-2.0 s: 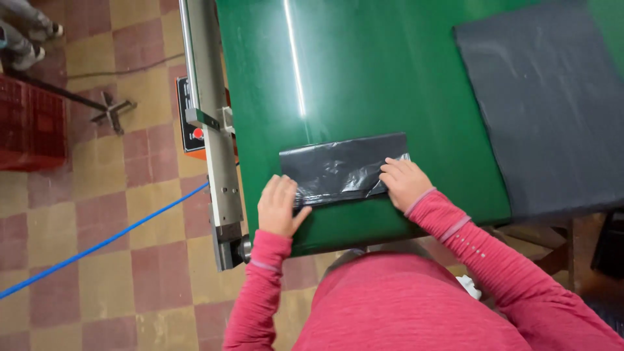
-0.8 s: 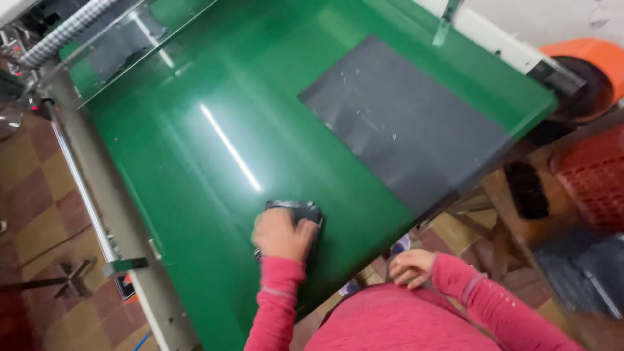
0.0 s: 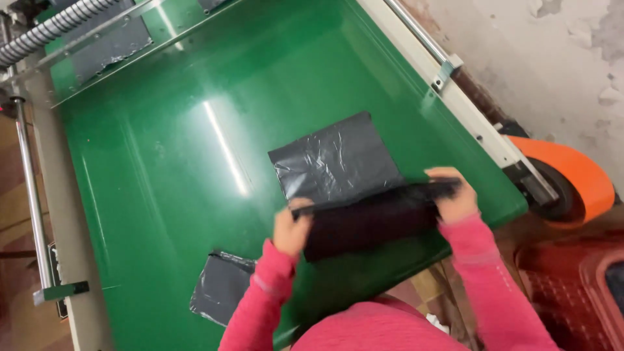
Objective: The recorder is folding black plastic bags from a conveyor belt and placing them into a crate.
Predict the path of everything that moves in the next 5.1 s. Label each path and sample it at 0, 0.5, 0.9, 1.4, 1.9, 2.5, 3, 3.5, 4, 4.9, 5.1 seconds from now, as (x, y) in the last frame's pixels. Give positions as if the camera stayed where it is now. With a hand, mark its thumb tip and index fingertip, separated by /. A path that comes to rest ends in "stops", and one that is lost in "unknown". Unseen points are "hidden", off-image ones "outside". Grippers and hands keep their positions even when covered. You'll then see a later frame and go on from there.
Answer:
glossy black plastic bag: (223, 288) (223, 288) (223, 288) (223, 288) (223, 288) (223, 288) (271, 256) (272, 266) (361, 289) (532, 329) (533, 330)
matte black plastic bag: (353, 190) (343, 168) (333, 185) (345, 212) (367, 215) (346, 263) (233, 285) (243, 289) outside (623, 345) (619, 345)
left hand: (310, 211)/(312, 205) (293, 162)/(277, 156) (274, 187)/(305, 177) (330, 250)/(317, 231) (339, 192)/(342, 215) (346, 253)/(335, 248) (236, 256)/(222, 252) (248, 266)/(235, 258) (394, 311)/(408, 302) (582, 322)/(570, 288) (579, 324)/(566, 289)
right hand: (432, 186)/(432, 172) (352, 132)/(349, 111) (362, 159)/(358, 152) (384, 225)/(374, 209) (387, 239)/(382, 226) (375, 257)/(375, 236) (271, 277)/(274, 259) (268, 280)/(278, 249) (402, 307)/(406, 286) (576, 342)/(587, 350) (575, 343)/(587, 350)

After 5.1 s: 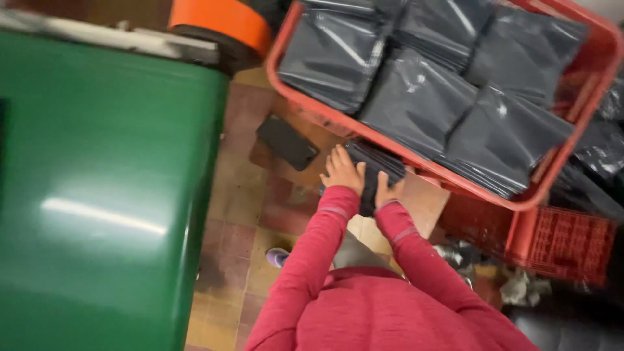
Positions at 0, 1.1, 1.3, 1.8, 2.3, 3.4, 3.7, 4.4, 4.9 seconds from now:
glossy black plastic bag: hidden (76, 311) (68, 317) outside (103, 344) outside (108, 342) (150, 317) (129, 350)
left hand: (363, 166)/(337, 146) outside outside outside outside outside outside outside (158, 297)/(146, 284)
right hand: (384, 172)/(399, 165) (171, 308)/(179, 296) (155, 340)/(151, 316) outside outside outside outside (169, 338)/(170, 339) (224, 230)/(217, 226)

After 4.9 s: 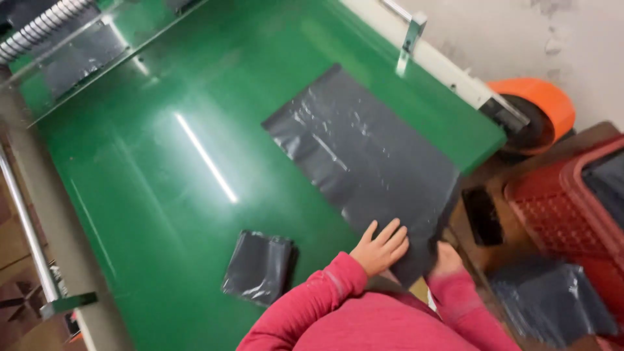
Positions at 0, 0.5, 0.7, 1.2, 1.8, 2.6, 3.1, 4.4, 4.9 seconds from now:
glossy black plastic bag: (258, 267) (258, 267) (258, 267) (258, 267) (258, 267) (258, 267) (258, 267) (363, 178) outside
matte black plastic bag: (366, 166) (360, 135) (346, 137) (337, 125) (340, 116) (371, 152) (340, 175) (404, 186) outside
left hand: (393, 249)/(404, 235) (310, 143)/(311, 140) (289, 139)/(284, 141) (303, 136)/(298, 134) (315, 164)/(294, 150) (348, 147)/(341, 152) (326, 183)/(319, 182) (374, 176)/(371, 164) unknown
right hand: (432, 240)/(415, 232) (410, 113)/(409, 97) (372, 102)/(377, 89) (342, 94)/(339, 86) (389, 135)/(382, 130) (394, 169)/(387, 162) (361, 180)/(361, 162) (410, 181)/(416, 164) outside

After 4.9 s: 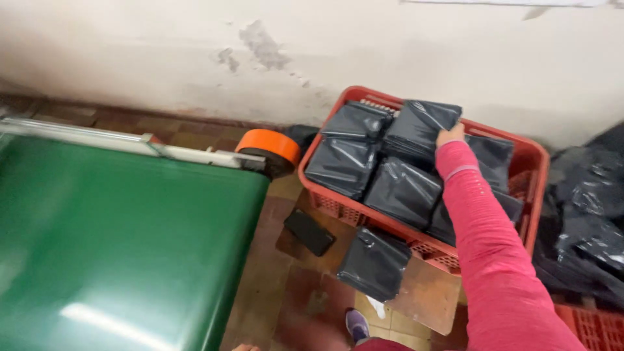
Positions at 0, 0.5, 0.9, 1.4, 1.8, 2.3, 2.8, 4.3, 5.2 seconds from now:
right hand: (445, 124)/(455, 119) (363, 185)/(361, 174) outside outside outside outside outside outside outside

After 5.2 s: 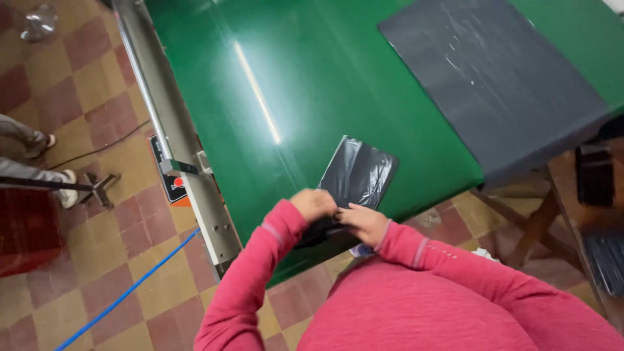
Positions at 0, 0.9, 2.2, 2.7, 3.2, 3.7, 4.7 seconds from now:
glossy black plastic bag: (351, 185) (302, 134) (302, 134) (302, 134) (302, 134) (302, 134) (330, 124)
matte black plastic bag: (492, 78) (449, 112) (403, 97) (423, 91) (431, 105) (465, 97) (360, 130)
left hand: (329, 213)/(332, 212) (478, 184)/(495, 170) (347, 50)/(365, 54) (392, 90)/(367, 64) (421, 68)/(411, 93) (431, 57)/(419, 54) (324, 109)/(306, 101)
right hand: (351, 231)/(340, 215) (491, 203)/(490, 187) (416, 8)/outside (462, 72)/(453, 64) (433, 127)/(423, 112) (467, 99)/(466, 88) (347, 130)/(360, 106)

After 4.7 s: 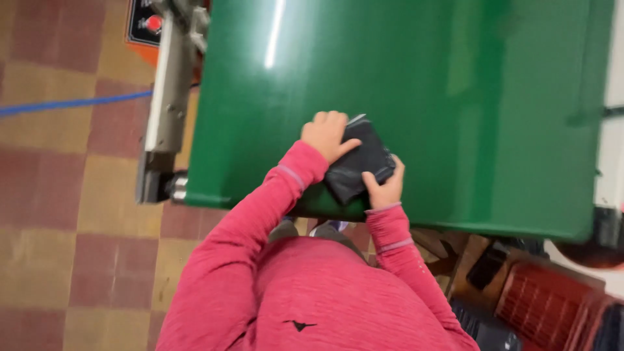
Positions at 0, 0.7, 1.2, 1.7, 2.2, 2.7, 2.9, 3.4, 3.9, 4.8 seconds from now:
glossy black plastic bag: (355, 162) (526, 251) outside hidden hidden hidden hidden hidden hidden hidden
matte black plastic bag: (358, 158) (522, 245) outside hidden hidden hidden hidden hidden hidden hidden
glossy black plastic bag: outside outside outside outside (340, 100) (343, 103) (350, 105) (361, 131) (335, 148) (370, 160)
left hand: (356, 143)/(341, 124) (517, 249)/(535, 235) (505, 281)/(509, 271) (442, 260)/(427, 261) (314, 189)/(322, 168) (309, 197)/(315, 192) (306, 206)/(314, 196) (303, 132)/(302, 123) (281, 95)/(273, 88) (297, 143)/(290, 127)
right hand: (365, 173)/(389, 154) (546, 272)/(547, 279) outside (514, 281)/(547, 269) (392, 190)/(386, 193) (385, 186)/(395, 182) (385, 201)/(398, 182) (479, 151)/(425, 161) (371, 99)/(385, 67) (406, 189)/(407, 183)

